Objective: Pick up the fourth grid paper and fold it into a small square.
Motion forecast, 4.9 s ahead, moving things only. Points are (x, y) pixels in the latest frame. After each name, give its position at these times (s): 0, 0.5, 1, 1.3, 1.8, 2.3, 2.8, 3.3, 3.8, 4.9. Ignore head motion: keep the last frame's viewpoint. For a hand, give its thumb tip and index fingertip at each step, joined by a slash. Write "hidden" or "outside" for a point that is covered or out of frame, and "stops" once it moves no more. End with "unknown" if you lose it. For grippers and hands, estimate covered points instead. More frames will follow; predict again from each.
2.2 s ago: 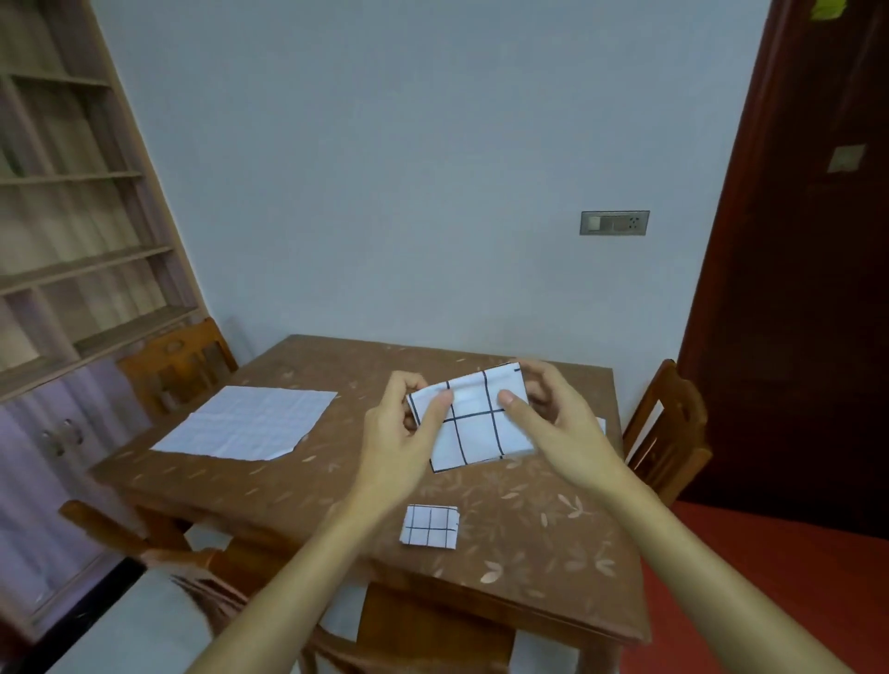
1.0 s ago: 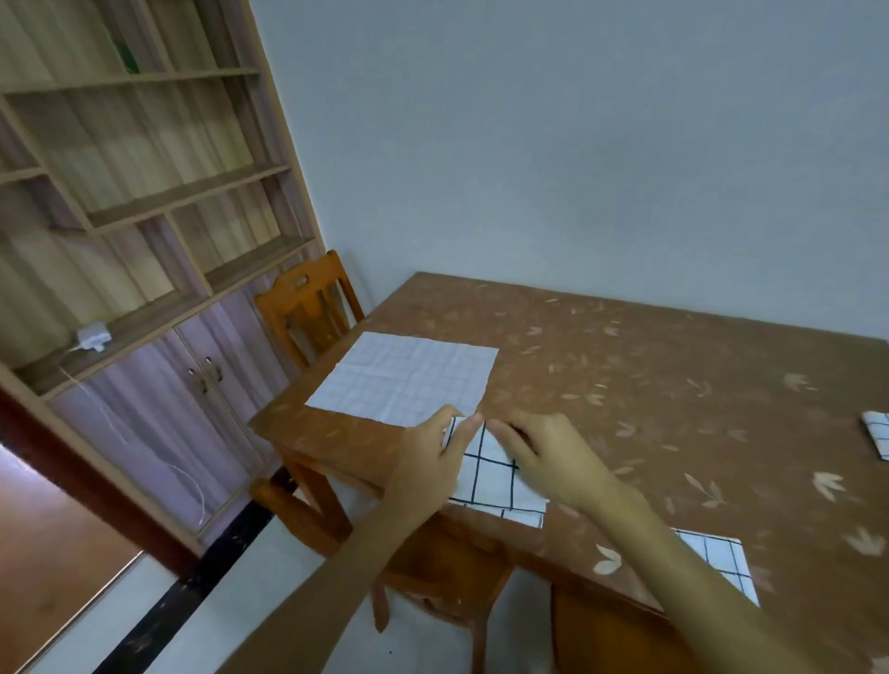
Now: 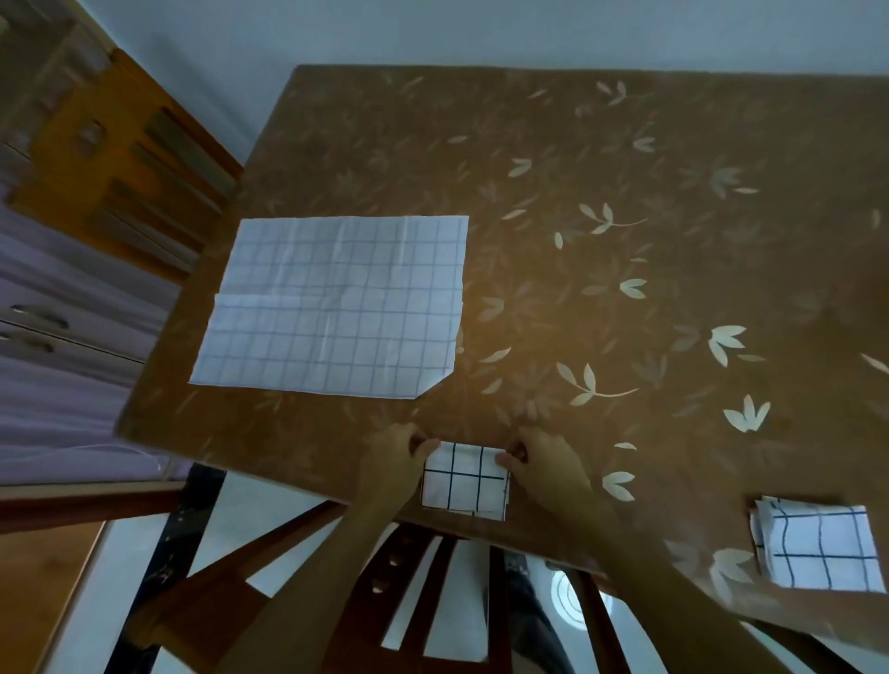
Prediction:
white grid paper: (336, 306) (336, 306) (336, 306) (317, 316) (299, 357) (349, 556) outside hidden hidden outside
left hand: (436, 440)/(426, 447) (379, 422)/(381, 417) (351, 413)/(361, 383) (324, 388)/(332, 354) (231, 280)/(270, 195) unknown
right hand: (498, 453)/(507, 455) (474, 422)/(483, 423) (415, 363)/(432, 365) (368, 347)/(372, 355) (198, 336)/(225, 342) unknown

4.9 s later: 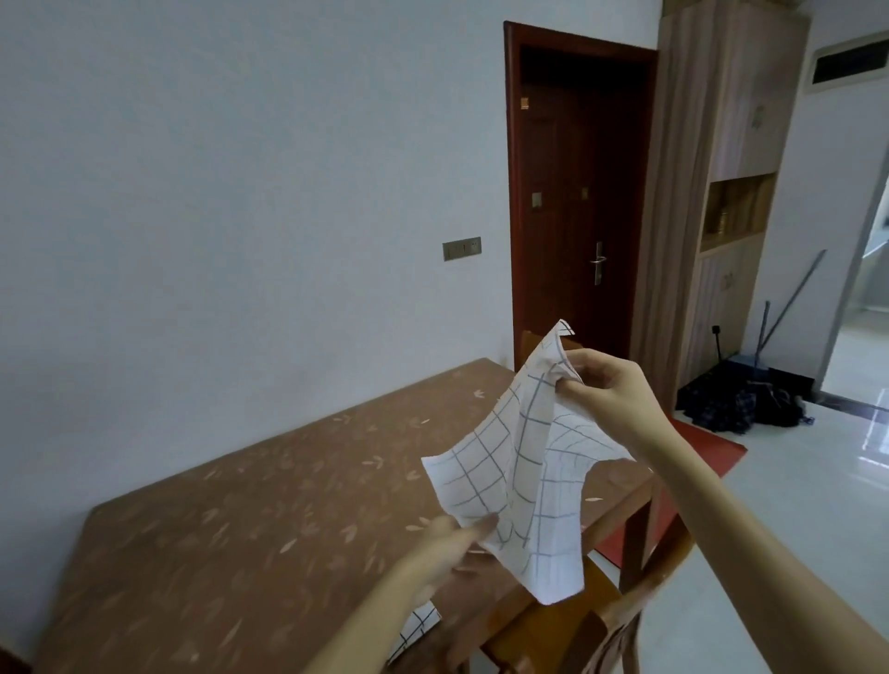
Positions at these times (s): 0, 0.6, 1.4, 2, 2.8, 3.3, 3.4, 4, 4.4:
white grid paper: (528, 466) (469, 467) (465, 443) (437, 488) (440, 443) (458, 473) (455, 473) (454, 459) (442, 445)
left hand: (502, 518)/(500, 525) (337, 437)/(336, 407) (298, 420)/(306, 415) (383, 392)/(384, 361) (412, 398)/(392, 378) (392, 379)/(396, 381) (397, 378)/(397, 384) (403, 366)/(377, 390) (370, 325)/(361, 347)
right hand: (554, 382)/(543, 367) (566, 394)/(561, 391) (563, 409)/(572, 396) (496, 374)/(480, 364) (506, 390)/(513, 393) (522, 370)/(517, 388) (523, 374)/(519, 373) (562, 319)/(552, 367) (498, 424)/(491, 415)

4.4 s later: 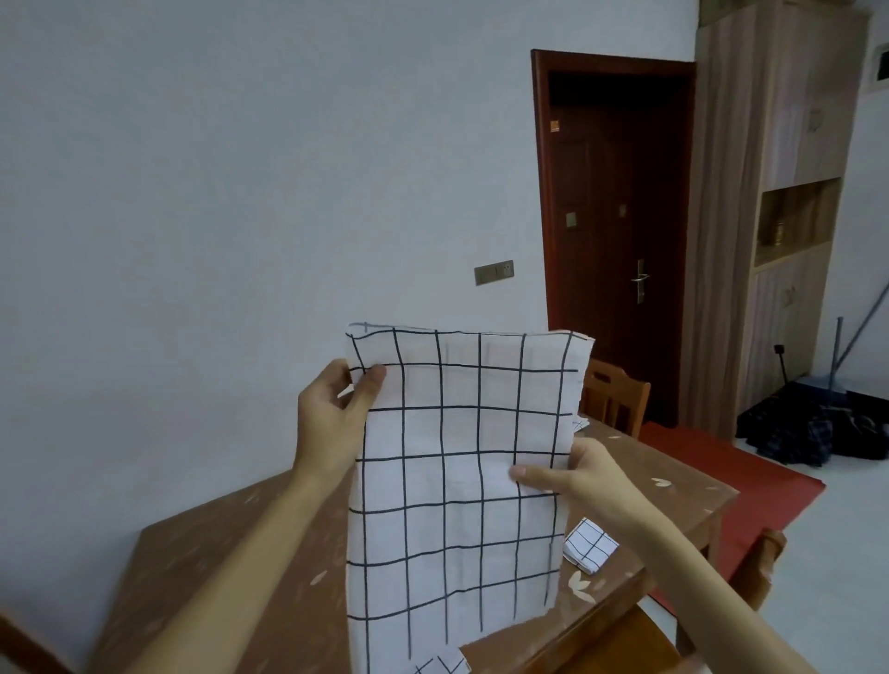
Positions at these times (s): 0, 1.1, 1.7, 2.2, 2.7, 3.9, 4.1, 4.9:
white grid paper: (461, 489) (442, 519) (452, 462) (452, 459) (441, 437) (457, 445) (458, 449) (468, 458)
left hand: (383, 367)/(375, 389) (342, 437)/(356, 454) (373, 450)/(373, 405) (413, 444)/(418, 440) (392, 433)/(399, 419) (411, 448)/(407, 428) (413, 443)/(408, 427) (405, 439)/(416, 420)
right hand: (517, 472)/(511, 460) (567, 437)/(536, 442) (521, 448)/(516, 450) (507, 426)/(525, 379) (493, 430)/(530, 398) (508, 406)/(535, 439) (513, 408)/(524, 427) (520, 436)/(507, 425)

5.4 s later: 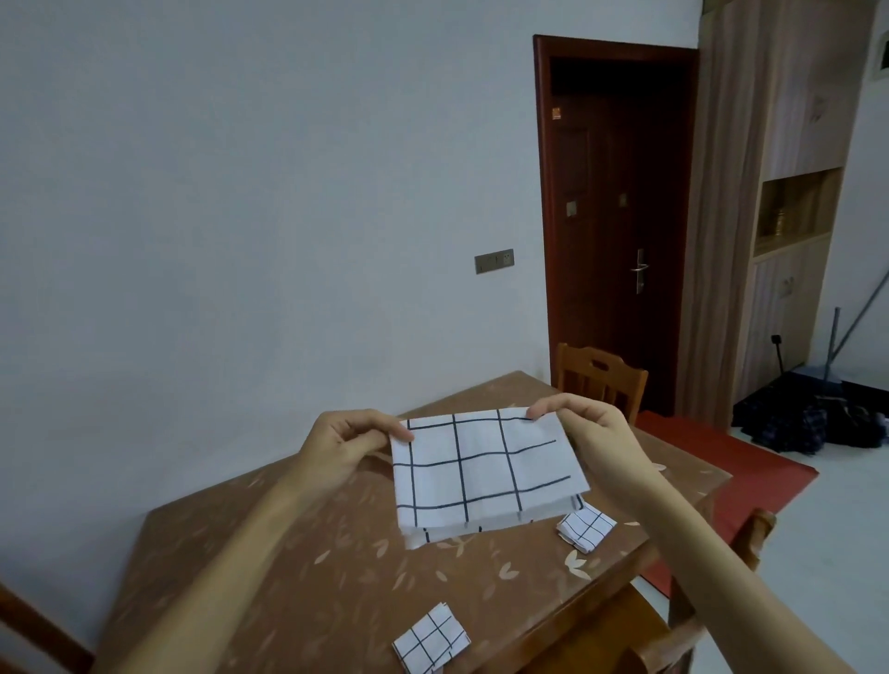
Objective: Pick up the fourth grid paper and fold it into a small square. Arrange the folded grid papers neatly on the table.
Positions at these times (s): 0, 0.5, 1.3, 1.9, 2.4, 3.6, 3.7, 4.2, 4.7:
white grid paper: (483, 472) (468, 494) (352, 488) (122, 582) (125, 617) (184, 584) stops
left hand: (386, 435)/(408, 441) (459, 472)/(459, 457) (309, 487)/(326, 476) (91, 570)/(84, 568) (90, 623)/(89, 606) (141, 606)/(127, 625) (125, 603)/(115, 623) (45, 616)/(54, 613) (72, 598)/(86, 587)
right hand: (552, 414)/(529, 424) (492, 414)/(482, 379) (383, 482)/(372, 465) (157, 528)/(146, 547) (143, 601)/(150, 610) (194, 586)/(215, 575) (181, 585)/(202, 573) (113, 585)/(153, 563) (124, 583)/(164, 556)

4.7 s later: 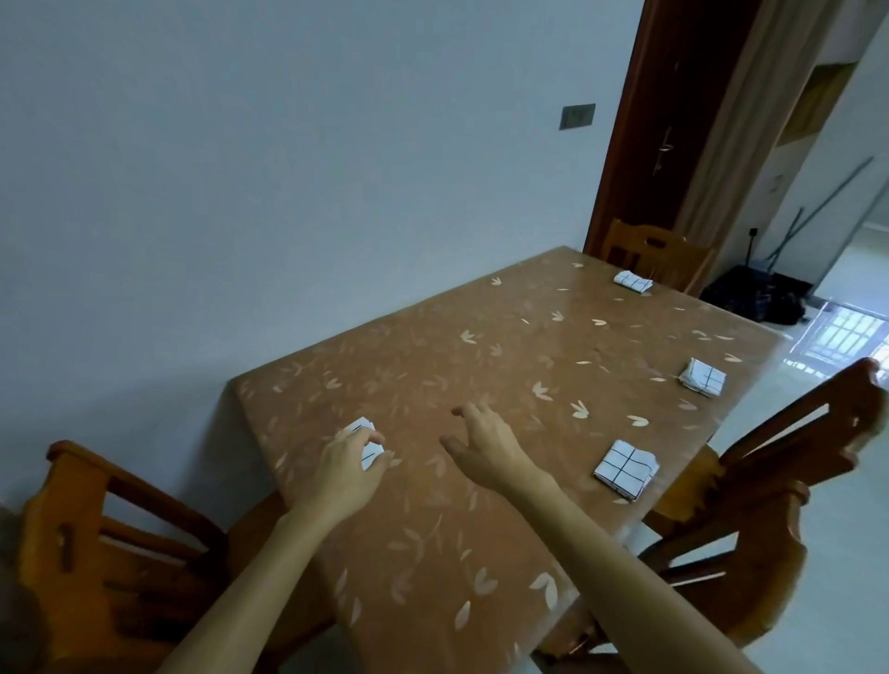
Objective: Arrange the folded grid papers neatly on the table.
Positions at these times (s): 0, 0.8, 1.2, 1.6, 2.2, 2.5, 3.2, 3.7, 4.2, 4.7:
white grid paper: (365, 441) (355, 442) (363, 456) (326, 455) (302, 456) (305, 466) (297, 458) stops
left hand: (386, 452)/(381, 442) (333, 442)/(339, 434) (341, 450)/(351, 441) (302, 454)/(310, 445) (279, 459)/(285, 448) (283, 468)/(290, 456) (332, 433)/(341, 428) (455, 532)/(466, 516) (580, 587)/(589, 573) (612, 533)/(613, 520)
right hand: (444, 433)/(455, 408) (368, 453)/(376, 448) (370, 460)/(385, 456) (333, 455)/(345, 454) (306, 458)/(321, 454) (308, 470)/(325, 464) (375, 458)/(391, 450) (503, 560)/(520, 544) (659, 659)/(663, 651) (673, 569)/(671, 556)

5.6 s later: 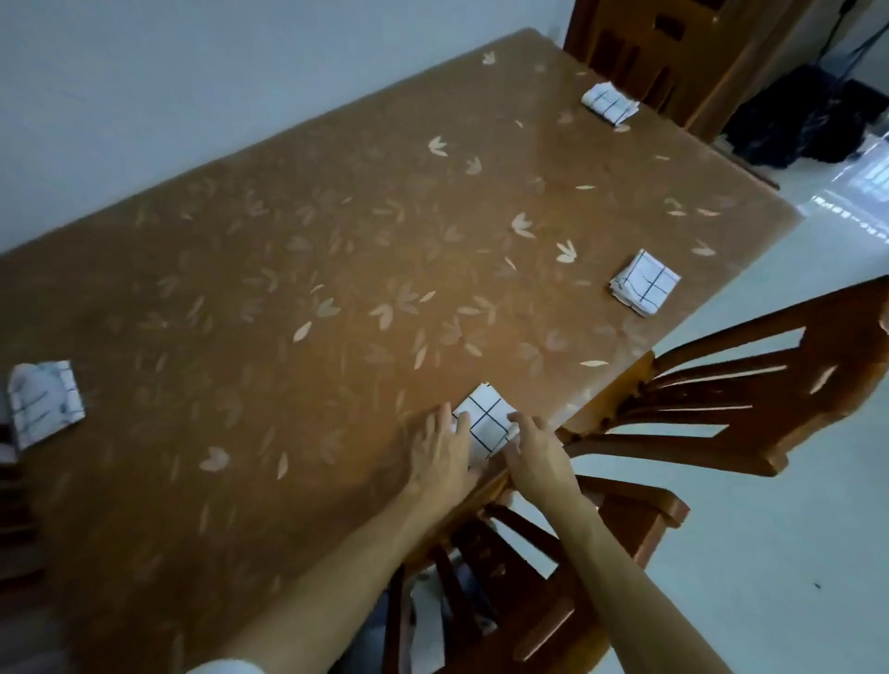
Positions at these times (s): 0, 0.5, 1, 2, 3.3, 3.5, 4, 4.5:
white grid paper: (486, 418) (439, 417) (381, 442) (396, 463) stops
left hand: (482, 458)/(464, 415) (434, 446)/(420, 412) (373, 477)/(359, 445) (393, 506)/(377, 478) (725, 436)/(693, 417) (798, 398)/(770, 385) (728, 321)/(700, 314) (658, 303)/(632, 287)
right hand: (512, 442)/(511, 415) (466, 425)/(460, 411) (411, 447)/(408, 444) (446, 470)/(433, 454) (816, 426)/(798, 392) (874, 399)/(845, 380) (794, 321)/(774, 305) (711, 282)/(688, 277)

